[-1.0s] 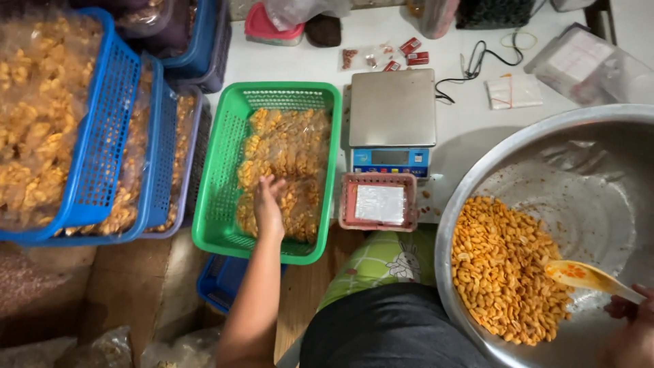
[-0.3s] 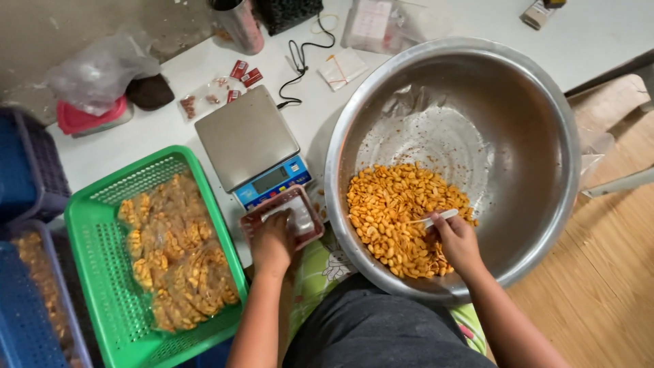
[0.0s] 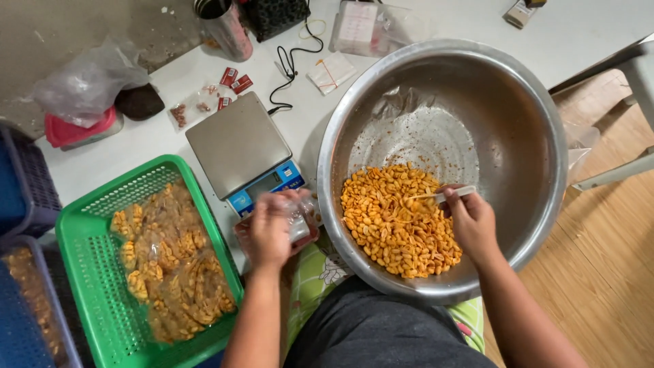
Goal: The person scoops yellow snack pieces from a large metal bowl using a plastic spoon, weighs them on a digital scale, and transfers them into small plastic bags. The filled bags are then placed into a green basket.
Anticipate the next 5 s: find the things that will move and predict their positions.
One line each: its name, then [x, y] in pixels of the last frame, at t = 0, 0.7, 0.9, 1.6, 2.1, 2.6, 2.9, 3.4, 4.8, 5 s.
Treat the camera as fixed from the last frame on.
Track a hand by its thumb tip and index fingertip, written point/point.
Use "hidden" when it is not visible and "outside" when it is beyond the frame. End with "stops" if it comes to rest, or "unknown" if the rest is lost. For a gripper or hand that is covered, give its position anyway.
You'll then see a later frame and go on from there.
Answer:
white plastic spoon: [437, 196] [463, 191] [468, 190] [446, 225] [442, 207] [435, 197] [443, 191] [466, 183] [457, 187] [435, 208]
small clear plastic snack bag: [293, 213] [412, 218] [416, 213] [333, 159] [241, 167] [241, 167] [241, 167] [241, 167] [399, 243] [308, 203]
small clear plastic snack bag: hidden hidden hidden hidden hidden hidden [367, 229] [395, 223] [226, 151] [226, 151]
left hand: [285, 198]/[293, 199] [422, 232]/[414, 215] [425, 234]/[417, 210] [315, 155]/[322, 157] [273, 221]/[274, 215] [265, 211]/[277, 211] [375, 233]/[376, 220] [400, 222]/[404, 208] [404, 238]/[413, 219] [307, 192]/[316, 193]
right hand: [449, 191]/[439, 193] [478, 191]/[468, 186] [482, 191]/[473, 190] [461, 219]/[453, 224] [460, 198]/[452, 200] [453, 188]/[443, 190] [466, 180]/[455, 180] [484, 189]/[470, 186] [470, 183]/[467, 184] [446, 202]/[444, 203]

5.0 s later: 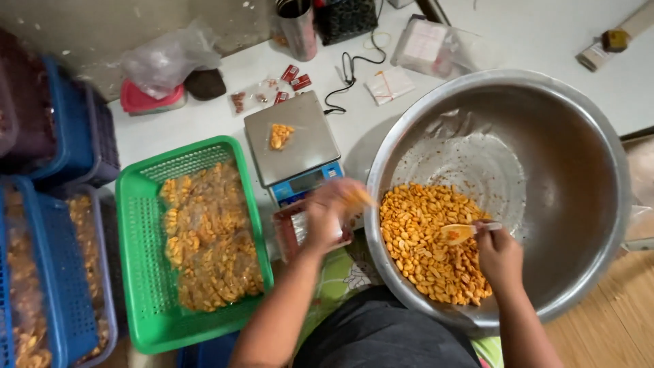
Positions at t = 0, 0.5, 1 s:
white plastic spoon: [469, 231] [492, 224] [517, 220]
small clear plastic snack bag: [350, 198] [325, 142] [287, 153]
small clear plastic snack bag: [280, 135] [306, 126] [439, 244]
left hand: [351, 188]/[359, 190] [321, 133]/[299, 109] [439, 263]/[454, 239]
right hand: [482, 227]/[479, 228] [518, 222]/[508, 216] [545, 219]/[531, 215]

